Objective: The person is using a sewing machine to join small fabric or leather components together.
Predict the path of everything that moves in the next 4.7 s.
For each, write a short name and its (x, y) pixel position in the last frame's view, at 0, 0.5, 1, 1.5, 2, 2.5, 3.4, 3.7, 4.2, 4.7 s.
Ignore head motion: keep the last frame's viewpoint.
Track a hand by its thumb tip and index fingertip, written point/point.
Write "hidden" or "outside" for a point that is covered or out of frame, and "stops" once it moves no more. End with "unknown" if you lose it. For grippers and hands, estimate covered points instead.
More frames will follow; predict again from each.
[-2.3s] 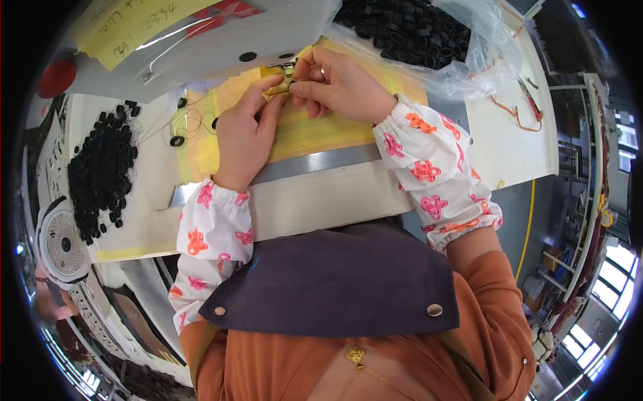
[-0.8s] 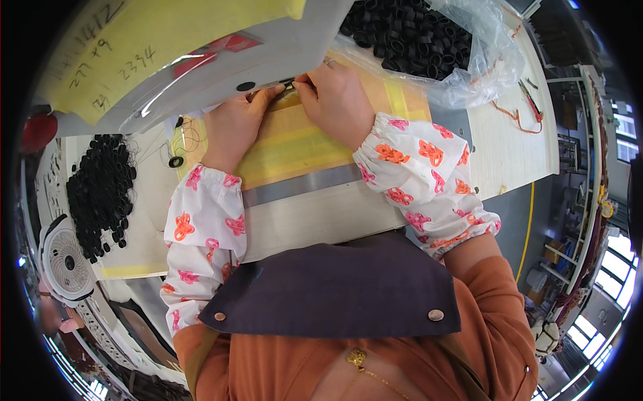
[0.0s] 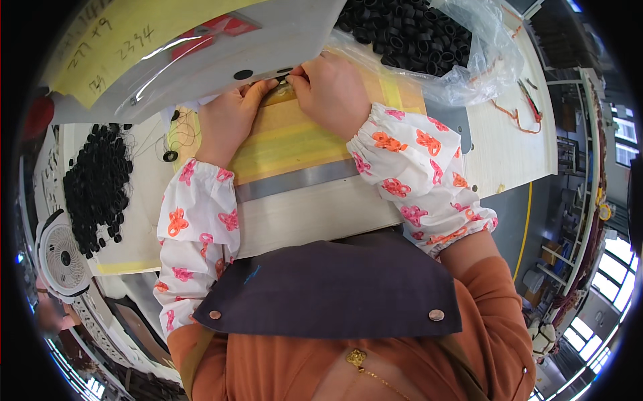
small black leather loop: (281, 79) (287, 73) (223, 122) (204, 125) stops
small black leather loop: hidden hidden hidden hidden hidden hidden (297, 94) (269, 113) (295, 98) (285, 80)
left hand: (274, 84)/(264, 87) (281, 75)/(266, 81) (211, 122)/(202, 142) (262, 89)/(256, 81) (282, 81)/(273, 86) (275, 88)/(271, 89) (288, 104)/(284, 95) (290, 113)/(283, 108) (288, 108)/(285, 101) (279, 89)/(269, 85)
right hand: (298, 76)/(301, 72) (299, 73)/(306, 70) (331, 61)/(339, 56) (382, 16)/(382, 8) (392, 20)/(394, 6) (398, 15)/(402, 5) (307, 104)/(304, 82) (298, 118)/(283, 101) (298, 108)/(297, 91) (298, 80)/(301, 73)

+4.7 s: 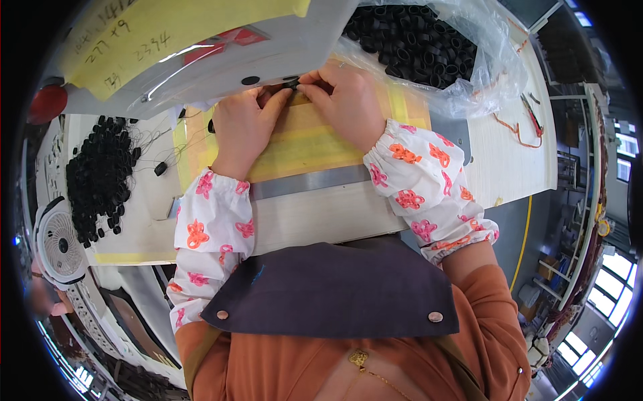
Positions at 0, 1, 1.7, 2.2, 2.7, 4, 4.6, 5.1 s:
small black leather loop: (292, 85) (296, 82) (295, 75) (291, 94) (291, 172) (295, 86) (294, 87) (287, 86)
left hand: (287, 94)/(277, 89) (283, 85)/(277, 85) (281, 80)/(275, 82) (283, 130)/(289, 119) (286, 106)/(292, 98) (284, 87)/(277, 93) (282, 88)/(274, 88) (280, 88)/(265, 98)
right hand: (305, 87)/(309, 80) (308, 81)/(314, 80) (306, 76)/(312, 76) (288, 98)/(302, 93) (293, 175)/(291, 162) (307, 83)/(311, 82) (307, 83)/(313, 82) (302, 83)/(311, 82)

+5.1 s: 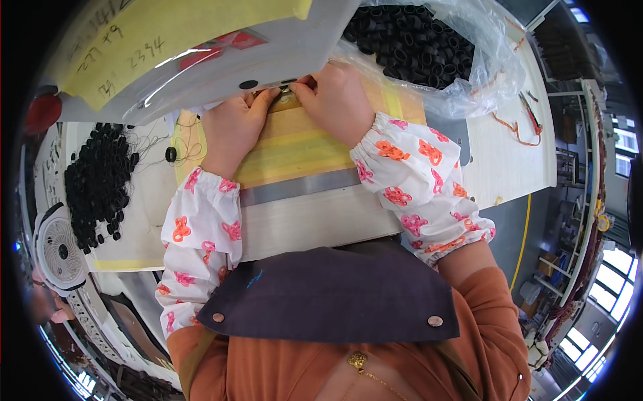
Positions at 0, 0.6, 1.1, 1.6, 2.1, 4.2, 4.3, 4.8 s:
small black leather loop: (284, 88) (291, 82) (201, 143) (205, 133) stops
small black leather loop: hidden hidden hidden hidden (302, 90) (294, 104) (293, 104) (279, 115)
left hand: (277, 90)/(262, 101) (279, 84)/(264, 94) (189, 141)/(187, 152) (278, 96)/(265, 86) (271, 86)/(268, 86) (281, 103)/(290, 102) (282, 105)/(289, 103) (290, 114)/(285, 112)
right hand: (299, 85)/(308, 84) (300, 81)/(309, 78) (365, 30)/(375, 28) (372, 30)/(371, 18) (307, 95)/(307, 76) (299, 113)/(299, 97) (299, 113)/(300, 98) (299, 122)/(290, 112)

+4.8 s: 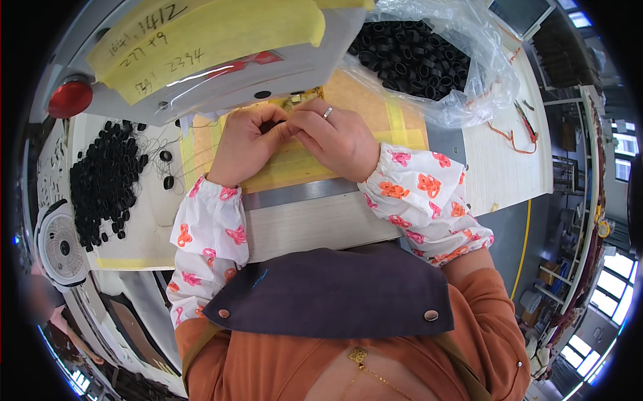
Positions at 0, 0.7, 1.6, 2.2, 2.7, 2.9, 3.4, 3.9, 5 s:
small black leather loop: (284, 124) (294, 99) (295, 97) (289, 95) (289, 92) (299, 100) (308, 173) (290, 113) (295, 100)
left hand: (295, 124)/(290, 121) (290, 106)/(281, 104) (286, 99)/(280, 98) (284, 99)/(273, 100) (279, 102)/(271, 99) (290, 136)/(295, 125) (299, 119)/(302, 116) (288, 121)/(286, 109) (284, 103)/(279, 97)
right hand: (304, 131)/(296, 122) (304, 100)/(308, 95) (308, 94)/(315, 90) (304, 94)/(313, 90) (301, 94)/(314, 90) (294, 105)/(308, 99) (311, 172)/(308, 163) (300, 119)/(306, 112) (307, 95)/(313, 93)

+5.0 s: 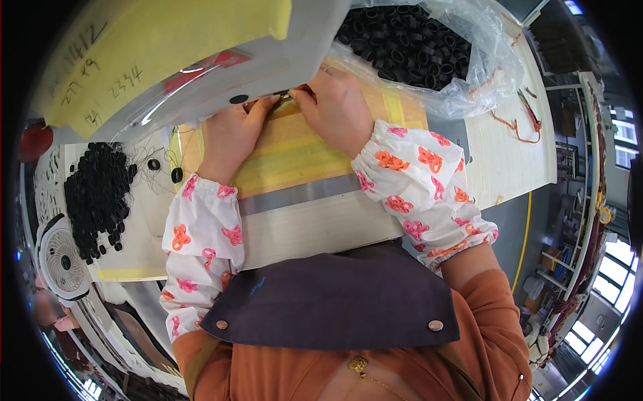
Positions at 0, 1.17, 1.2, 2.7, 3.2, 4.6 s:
small black leather loop: (284, 95) (284, 92) (286, 91) (204, 141) stops
small black leather loop: hidden hidden hidden (308, 90) (303, 98) (287, 107)
left hand: (272, 99)/(267, 93) (270, 95)/(260, 97) (270, 93)/(260, 96) (266, 95)/(258, 93) (263, 96)/(259, 96) (287, 117)/(281, 108)
right hand: (297, 89)/(303, 87) (295, 86)/(305, 84) (296, 86)/(305, 84) (315, 92)/(306, 81) (309, 104)/(304, 88) (299, 109)/(295, 94)

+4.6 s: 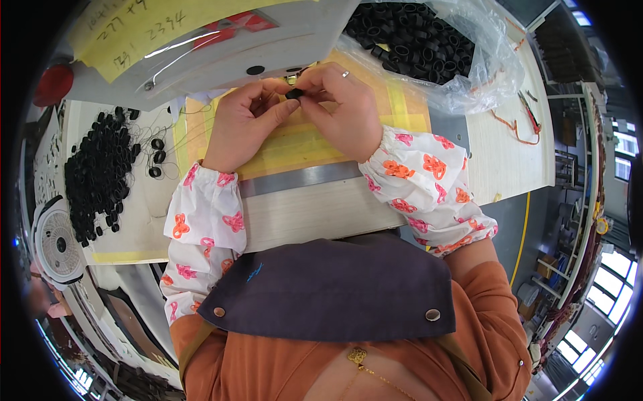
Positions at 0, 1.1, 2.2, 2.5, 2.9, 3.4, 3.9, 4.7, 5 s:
small black leather loop: (294, 94) (302, 100) (275, 104) (297, 97) (291, 82) (291, 77) stops
left hand: (293, 104)/(288, 95) (292, 106)/(290, 100) (296, 108)/(288, 105) (294, 99)/(287, 101) (287, 88)/(279, 83) (284, 81)/(276, 81) (286, 82)/(271, 80) (279, 82)/(266, 84) (282, 81)/(265, 86)
right hand: (305, 96)/(303, 82) (311, 97)/(300, 85) (302, 114)/(283, 97) (301, 106)/(299, 87) (301, 85)/(302, 75) (303, 76)/(305, 71) stops

